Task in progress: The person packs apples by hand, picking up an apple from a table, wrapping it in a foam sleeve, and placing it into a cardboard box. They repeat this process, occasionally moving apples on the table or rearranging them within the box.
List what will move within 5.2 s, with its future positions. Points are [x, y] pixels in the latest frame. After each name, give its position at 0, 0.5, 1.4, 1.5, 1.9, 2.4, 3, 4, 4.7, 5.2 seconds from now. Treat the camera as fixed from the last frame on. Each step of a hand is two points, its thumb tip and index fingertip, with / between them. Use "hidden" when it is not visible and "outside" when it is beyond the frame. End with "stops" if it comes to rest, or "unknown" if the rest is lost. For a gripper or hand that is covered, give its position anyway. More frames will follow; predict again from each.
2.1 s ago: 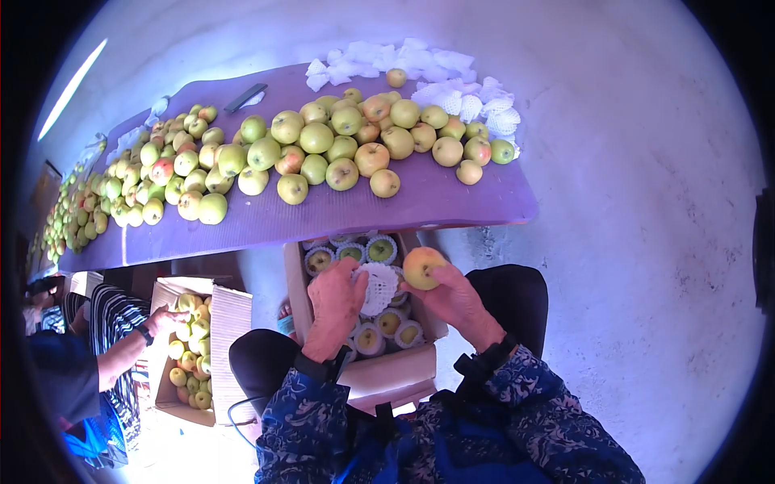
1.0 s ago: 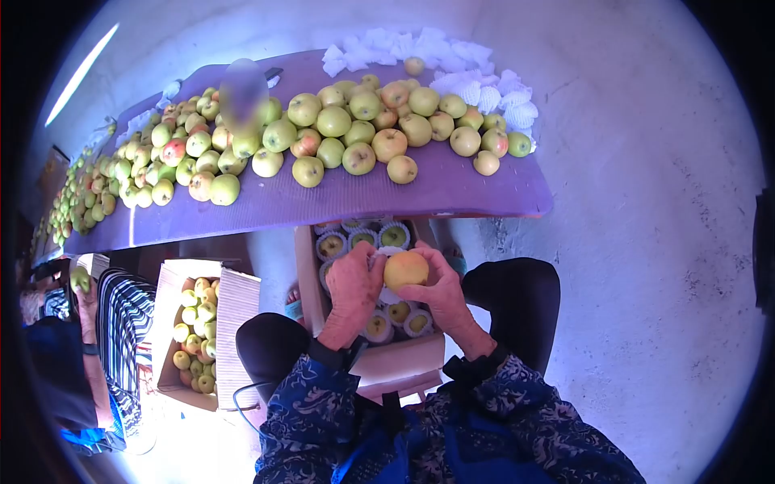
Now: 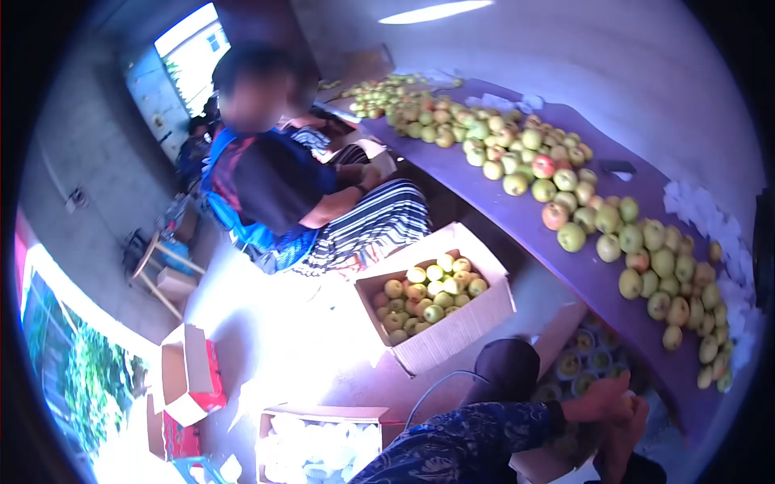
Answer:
yellow apple with orange blush: hidden hidden hidden hidden hidden hidden [618, 426] [612, 414] [621, 429] [584, 429]
white foam net sleeve: hidden hidden hidden hidden hidden hidden [621, 424] [613, 412] [618, 430] [583, 430]
left hand: [627, 406]/[623, 383] [638, 385]/[638, 386] [627, 405]/[636, 376] [629, 404]/[638, 376] [633, 401]/[640, 378] [632, 405]/[640, 387] [611, 416]/[610, 406] [617, 416]/[622, 403] [620, 363]/[617, 353] [581, 423]/[577, 421]
right hand: [602, 413]/[630, 396] [614, 415]/[628, 395] [624, 412]/[633, 411] [627, 410]/[635, 410] [623, 412]/[633, 406] [618, 422]/[628, 409] [609, 429]/[627, 414] [593, 433]/[628, 395] [608, 434]/[629, 422] [577, 433]/[600, 419]

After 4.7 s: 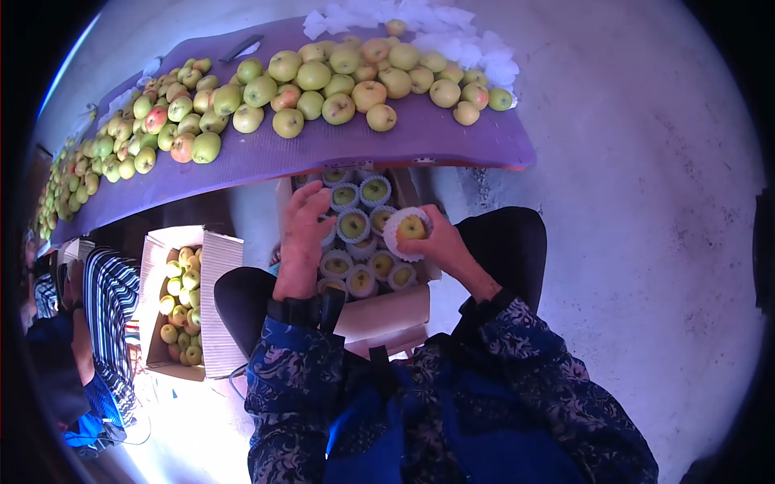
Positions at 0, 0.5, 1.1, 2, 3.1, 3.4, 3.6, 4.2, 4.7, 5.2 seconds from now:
yellow apple with orange blush: [411, 230] [391, 257] [388, 249] [393, 251] [397, 254] [397, 258] [398, 257] [389, 253] [389, 255] [378, 251]
white foam net sleeve: [408, 234] [391, 258] [388, 251] [394, 251] [398, 254] [398, 258] [399, 259] [385, 251] [384, 254] [378, 253]
left hand: [324, 194]/[321, 187] [381, 257]/[380, 257] [382, 253]/[379, 248] [396, 258]/[379, 243] [404, 252]/[386, 246] [403, 252]/[390, 248] [403, 252]/[384, 246] [394, 247]/[377, 233] [389, 247]/[382, 237] [377, 246]/[369, 241]
right hand: [401, 247]/[414, 216] [388, 267]/[394, 237] [386, 260]/[395, 238] [420, 238]/[421, 225] [419, 246]/[420, 238] [418, 245]/[418, 237] [417, 244]/[418, 234] [392, 272]/[379, 232] [390, 277]/[379, 234] [435, 218]/[436, 195]

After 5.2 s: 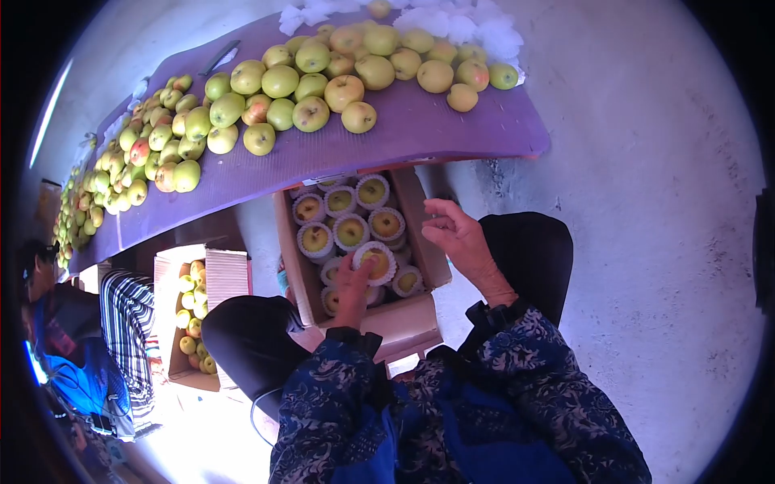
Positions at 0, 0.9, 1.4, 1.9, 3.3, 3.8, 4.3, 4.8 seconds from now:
yellow apple with orange blush: [374, 263] [400, 254] stops
white foam net sleeve: [374, 264] [400, 254] stops
left hand: [371, 258]/[365, 251] [399, 252]/[386, 245] [402, 251]/[392, 241] [403, 255]/[383, 236] [347, 236]/[343, 229] [331, 234]/[325, 219] [332, 238]/[327, 218] [335, 234]/[331, 218]
right hand: [425, 234]/[427, 204] [426, 242]/[421, 228] [421, 246]/[416, 231] [416, 255]/[413, 239] [477, 151]/[480, 133] [465, 121]/[466, 91] [460, 112]/[468, 86] [469, 109]/[479, 77]

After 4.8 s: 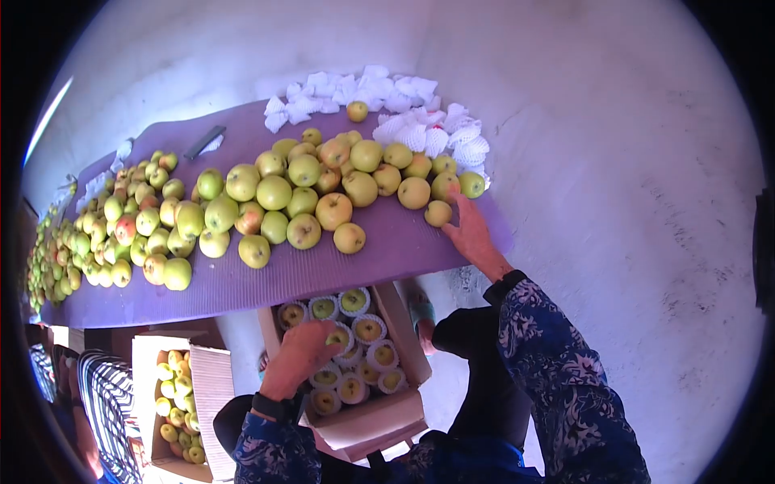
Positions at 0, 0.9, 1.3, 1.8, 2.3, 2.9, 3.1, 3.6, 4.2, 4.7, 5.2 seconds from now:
white foam net sleeve: hidden hidden [401, 127] [394, 186] [387, 235] [388, 241] [368, 271] [340, 290] [326, 327] [319, 344] [309, 335]
white foam net sleeve: hidden hidden hidden [417, 173] [390, 215] stops
left hand: [336, 348]/[330, 333] [352, 326]/[348, 311] [353, 325]/[350, 312] [358, 326]/[356, 312] [349, 304]/[345, 293] [345, 302]/[335, 281] [348, 299]/[326, 268] [324, 296]/[313, 289] [313, 326]/[306, 311] [308, 332]/[300, 323] [293, 326]/[284, 317]
right hand: [446, 225]/[454, 195] [442, 150]/[461, 127] [410, 148]/[419, 133] [415, 201]/[420, 185] [403, 237]/[400, 226] [414, 229]/[405, 220] [390, 254]/[380, 245] [359, 296]/[358, 258] [337, 313]/[335, 304] [325, 332]/[325, 320] [337, 220]/[348, 191]

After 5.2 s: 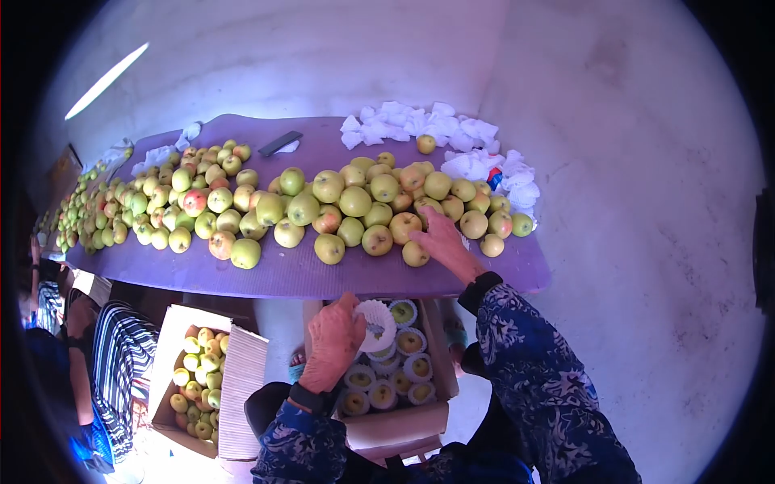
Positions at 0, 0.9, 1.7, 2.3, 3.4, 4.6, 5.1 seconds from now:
large yellow apple: [406, 227] [419, 210] [396, 319] [401, 316] [388, 316] [396, 310] [393, 311]
white foam net sleeve: [374, 327] [374, 329] [382, 325] [390, 311] [388, 316] [396, 307] [395, 313]
left hand: [361, 316]/[353, 308] [362, 317]/[354, 310] [369, 306]/[364, 311] [389, 315]/[371, 303] [385, 315]/[374, 288] [397, 319]/[385, 294] [395, 317]/[382, 296]
right hand: [411, 235]/[422, 212] [412, 225]/[432, 198] [401, 348]/[402, 297] [405, 340]/[407, 296] [414, 314]/[408, 302] [417, 317]/[421, 297] [412, 328]/[425, 297]

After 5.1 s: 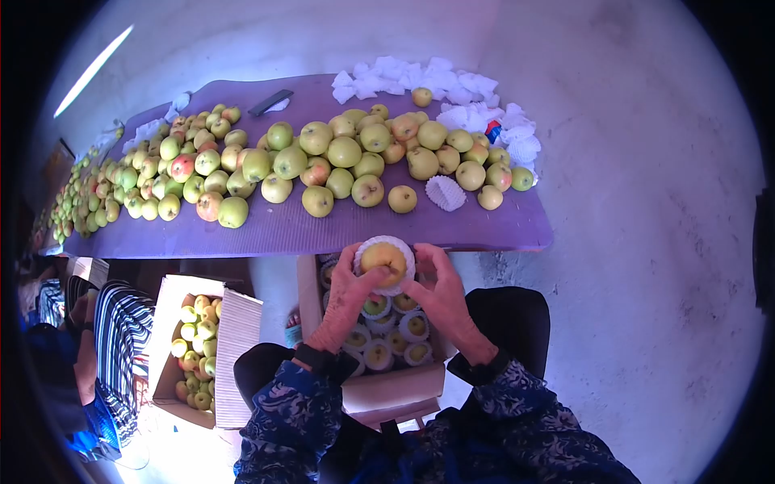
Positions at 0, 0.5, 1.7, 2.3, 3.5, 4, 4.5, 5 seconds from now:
large yellow apple: [383, 264] [400, 275] [401, 293] [404, 332] [346, 338] [346, 336] [347, 338] [351, 340]
white foam net sleeve: [384, 265] [402, 275] [401, 292] [404, 332] [346, 338] [346, 336] [347, 338] [351, 340]
left hand: [384, 269]/[371, 247] [381, 262]/[384, 256] [391, 288]/[385, 264] [320, 309]/[318, 297] [298, 268]/[305, 260] [302, 267]/[309, 260] [304, 265]/[310, 258] [332, 261]/[338, 257]
right hand: [402, 282]/[417, 248] [402, 291]/[412, 251] [404, 298]/[400, 264] [402, 336]/[411, 314] [349, 341]/[359, 326] [348, 338]/[353, 322] [354, 341]/[363, 319] [382, 301]/[381, 289]

